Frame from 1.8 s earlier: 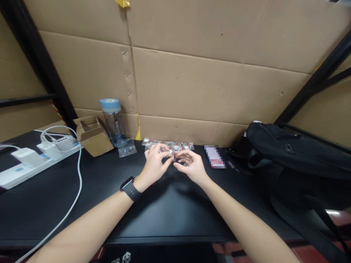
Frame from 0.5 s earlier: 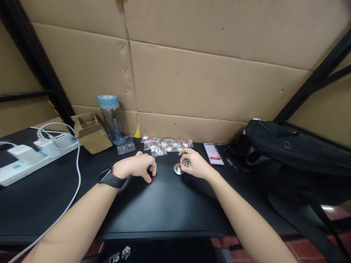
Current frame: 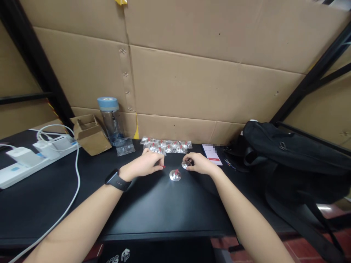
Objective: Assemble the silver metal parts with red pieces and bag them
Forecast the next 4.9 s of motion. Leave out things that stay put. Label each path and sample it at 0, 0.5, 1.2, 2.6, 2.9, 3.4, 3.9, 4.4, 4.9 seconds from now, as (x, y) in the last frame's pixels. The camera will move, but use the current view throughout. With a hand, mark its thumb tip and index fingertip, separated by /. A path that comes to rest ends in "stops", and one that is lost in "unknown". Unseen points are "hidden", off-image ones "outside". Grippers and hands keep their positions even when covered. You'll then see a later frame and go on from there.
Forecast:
silver metal disc: (187, 164) (187, 166) (175, 157) (180, 163) (183, 165) stops
red plastic piece: (163, 167) (168, 161) (171, 155) hidden hidden hidden hidden hidden hidden
clear plastic bag: (125, 148) (125, 148) (125, 148) hidden (131, 147) (149, 147) (134, 159) stops
left hand: (163, 167)/(161, 168) (168, 162)/(168, 161) (171, 156)/(171, 157) (144, 147)/(145, 146) (129, 154)/(132, 147) (155, 158)/(155, 155) (178, 174)/(177, 174) (173, 169)/(171, 173) (168, 165)/(168, 168)
right hand: (188, 169)/(183, 162) (191, 171)/(182, 165) (174, 164)/(175, 151) (186, 158)/(186, 160) (187, 161)/(187, 163) (186, 166)/(184, 166) (185, 164)/(185, 165) stops

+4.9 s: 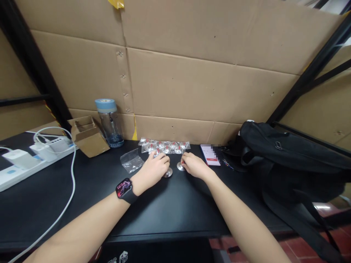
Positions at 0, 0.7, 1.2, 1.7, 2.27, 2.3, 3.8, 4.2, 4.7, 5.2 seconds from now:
silver metal disc: (168, 172) (166, 154) (170, 156) (170, 157) (174, 158) (174, 158) (185, 160) (188, 169) (184, 167) (178, 170)
silver metal disc: (181, 166) (182, 149) (174, 156) (172, 157) (176, 158) (176, 158) (188, 159) (191, 167) (186, 166) (182, 167)
red plastic piece: hidden (186, 147) hidden hidden (179, 159) (179, 159) (189, 159) (189, 166) hidden hidden
clear plastic bag: (132, 160) (132, 160) (132, 160) (132, 160) (135, 162) (137, 163) (174, 166) (176, 167) (173, 165) (172, 165)
left hand: (166, 166)/(166, 169) (167, 155)/(167, 157) (170, 158)/(170, 161) (167, 157)/(167, 158) (131, 150)/(134, 144) (133, 150)/(137, 143) (171, 174)/(175, 175) (171, 184)/(181, 178) (172, 186)/(181, 179) (172, 187)/(181, 179)
right hand: (183, 164)/(183, 165) (183, 149)/(183, 150) (175, 157)/(174, 154) (172, 164)/(172, 154) (174, 165)/(173, 155) (174, 164)/(174, 154) (185, 167)/(181, 159) (190, 177)/(187, 171) (183, 175)/(183, 168) (186, 172)/(182, 169)

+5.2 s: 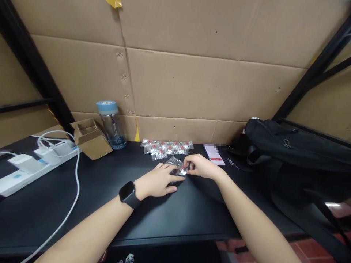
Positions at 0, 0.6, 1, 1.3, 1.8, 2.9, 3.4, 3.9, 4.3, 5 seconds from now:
clear plastic bag: (176, 166) (174, 166) (175, 168) (178, 168) (175, 162) (176, 164) (177, 165) (175, 159) (175, 155) (175, 155)
left hand: (177, 189)/(186, 180) (174, 190)/(184, 179) (170, 188)/(181, 181) (169, 177)/(173, 172) (169, 166)/(167, 167) (174, 169)/(174, 165) (170, 165)/(168, 167) (174, 172)/(177, 166) (172, 173)/(174, 164) (172, 184)/(173, 168)
right hand: (190, 173)/(186, 169) (182, 169)/(181, 163) (178, 165)/(178, 159) (185, 162)/(181, 160) (183, 165)/(184, 165) (182, 165)/(175, 162) (182, 161)/(180, 157) (182, 164)/(179, 163) (183, 167)/(179, 160) (181, 186)/(181, 165)

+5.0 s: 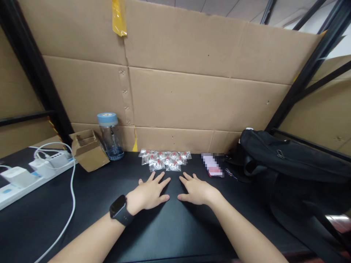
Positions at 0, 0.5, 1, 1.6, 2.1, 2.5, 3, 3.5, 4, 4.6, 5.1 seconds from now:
clear plastic bag: (173, 166) (173, 166) (172, 165) (173, 173) (178, 175) (180, 177) (185, 170) (176, 177) (169, 172) (133, 158) (130, 157)
right hand: (179, 199)/(179, 177) (179, 200)/(178, 177) (177, 177)/(172, 164) (177, 175)/(176, 174) (182, 169)/(181, 171) (185, 165)/(183, 168) (189, 159)/(188, 162) (184, 159)/(184, 163) (177, 171)/(179, 157) (180, 172)/(177, 164) (174, 181)/(172, 171)

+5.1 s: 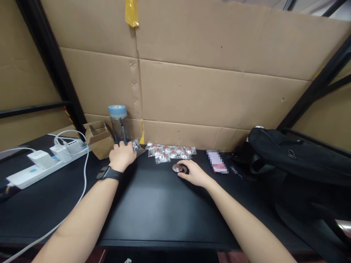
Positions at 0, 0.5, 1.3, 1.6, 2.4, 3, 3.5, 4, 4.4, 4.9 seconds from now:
silver metal disc: (177, 168) (177, 164) (182, 169) (181, 169) (182, 182) (198, 166) (199, 165) stops
silver metal disc: (183, 169) (180, 162) (197, 165) hidden hidden hidden hidden hidden hidden hidden
red plastic piece: hidden hidden (185, 173) (183, 172) (170, 169) (165, 175) (160, 181) stops
clear plastic bag: hidden hidden hidden hidden hidden (163, 157) (163, 158) (165, 160) (169, 163) (175, 168)
left hand: (137, 150)/(132, 146) (174, 168)/(175, 168) (166, 173)/(167, 172) (171, 168)/(175, 169) (168, 166)/(167, 167) (163, 171)/(160, 171) (160, 162)/(160, 157) (164, 161)/(166, 158) (168, 163)/(169, 161) (175, 161)/(178, 162)
right hand: (179, 174)/(177, 165) (179, 168)/(179, 158) (195, 171)/(190, 164) (185, 170)/(182, 169) (185, 180)/(184, 179) (200, 163)/(199, 162) (199, 169)/(198, 164) (187, 168)/(186, 165) (180, 173)/(178, 169) (179, 164)/(179, 164)

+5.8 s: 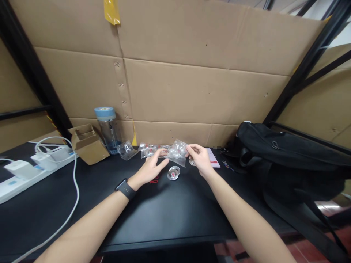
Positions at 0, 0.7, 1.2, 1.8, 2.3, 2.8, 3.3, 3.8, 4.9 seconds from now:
clear plastic bag: (178, 153) (168, 162) (168, 169) (167, 162) (169, 155) (127, 147) stops
silver metal disc: (174, 172) (174, 172) (174, 172) (174, 172) (174, 172) (174, 172) (173, 173) (176, 172) (174, 161)
red plastic piece: (173, 175) (173, 175) (173, 175) (173, 175) (173, 175) (173, 175) (174, 174) (175, 172) (167, 164)
left hand: (167, 159)/(168, 151) (168, 160)/(166, 150) (170, 163)/(169, 157) (160, 153)/(162, 151) (166, 165)/(172, 166) (130, 151)/(132, 149) (139, 154)/(139, 148) (161, 167)/(163, 165) (162, 164)/(163, 166)
right hand: (187, 146)/(186, 150) (174, 168)/(174, 153) (173, 166)/(173, 156) (175, 166)/(176, 152) (176, 161)/(178, 149) (177, 165)/(177, 152) (175, 179)/(169, 164) (174, 182)/(167, 168) (175, 168)/(172, 158)

